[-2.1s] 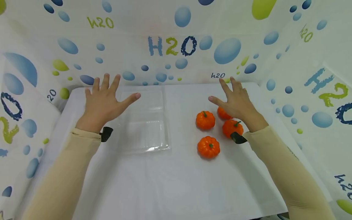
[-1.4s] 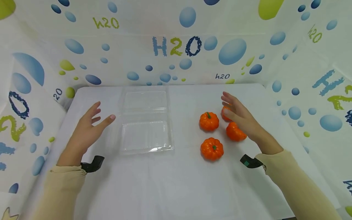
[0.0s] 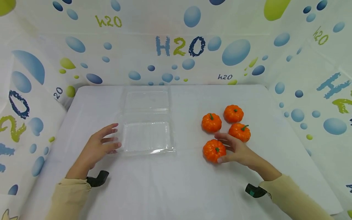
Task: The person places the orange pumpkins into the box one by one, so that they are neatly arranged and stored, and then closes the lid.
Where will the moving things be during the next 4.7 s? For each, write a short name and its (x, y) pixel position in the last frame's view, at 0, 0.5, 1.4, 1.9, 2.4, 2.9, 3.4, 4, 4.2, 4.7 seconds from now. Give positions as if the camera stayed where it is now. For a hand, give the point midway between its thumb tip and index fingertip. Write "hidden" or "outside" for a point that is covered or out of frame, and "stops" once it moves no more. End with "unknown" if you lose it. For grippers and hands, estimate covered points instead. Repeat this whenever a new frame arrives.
small orange pumpkin: (214, 151) (214, 151) (188, 136) (158, 131) (143, 117) (136, 125) (138, 130) (138, 130) (135, 130) (133, 129)
right hand: (213, 146) (209, 151) (186, 135) (159, 126) (147, 113) (138, 122) (138, 127) (137, 127) (135, 126) (134, 126)

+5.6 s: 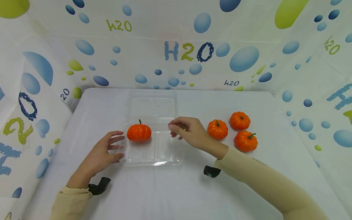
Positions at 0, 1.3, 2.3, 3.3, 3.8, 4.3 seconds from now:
small orange pumpkin: (218, 130) (218, 130) (216, 130) (207, 135) (197, 142) (188, 141)
right hand: (165, 127) (228, 103) (211, 129) (202, 134) (196, 141) (187, 139)

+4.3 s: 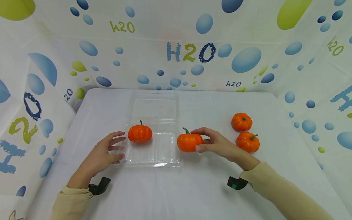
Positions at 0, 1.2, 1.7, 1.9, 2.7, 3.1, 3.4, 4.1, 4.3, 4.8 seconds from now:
small orange pumpkin: (190, 142) (173, 128) (167, 133) (166, 134) (166, 136) (166, 137) (165, 137) stops
right hand: (189, 140) (174, 125) (167, 130) (166, 132) (164, 133) (164, 134) (165, 134) (164, 136) stops

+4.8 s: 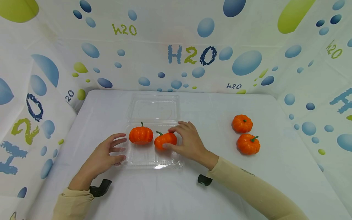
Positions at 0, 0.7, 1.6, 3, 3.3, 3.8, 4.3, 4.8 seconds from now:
right hand: (162, 138) (160, 135) (166, 135) (238, 128) (246, 129) (247, 140) (245, 145) (243, 145)

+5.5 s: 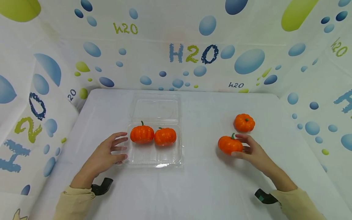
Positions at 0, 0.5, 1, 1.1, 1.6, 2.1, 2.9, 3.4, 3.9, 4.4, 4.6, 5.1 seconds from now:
small orange pumpkin: (230, 145) (203, 148) (184, 149) (181, 149) (171, 152) (168, 154) (168, 155) (168, 155) (167, 151) stops
right hand: (230, 143) (205, 145) (186, 146) (183, 147) (173, 149) (169, 152) (166, 152) (167, 152) (171, 151) (183, 146) (193, 143) (218, 132)

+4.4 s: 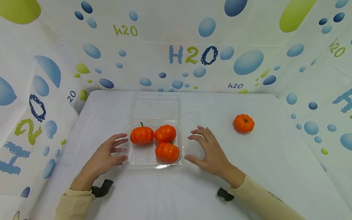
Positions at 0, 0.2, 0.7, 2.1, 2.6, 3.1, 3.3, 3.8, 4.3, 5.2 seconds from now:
small orange pumpkin: (244, 123) (244, 123) (244, 123) (243, 123) (243, 124) (234, 125) (228, 127) (209, 133) (188, 139) (162, 138)
right hand: (182, 147) (193, 144) (218, 133) (240, 122) (240, 124) (232, 124) (227, 124) (209, 128) (190, 133) (164, 133)

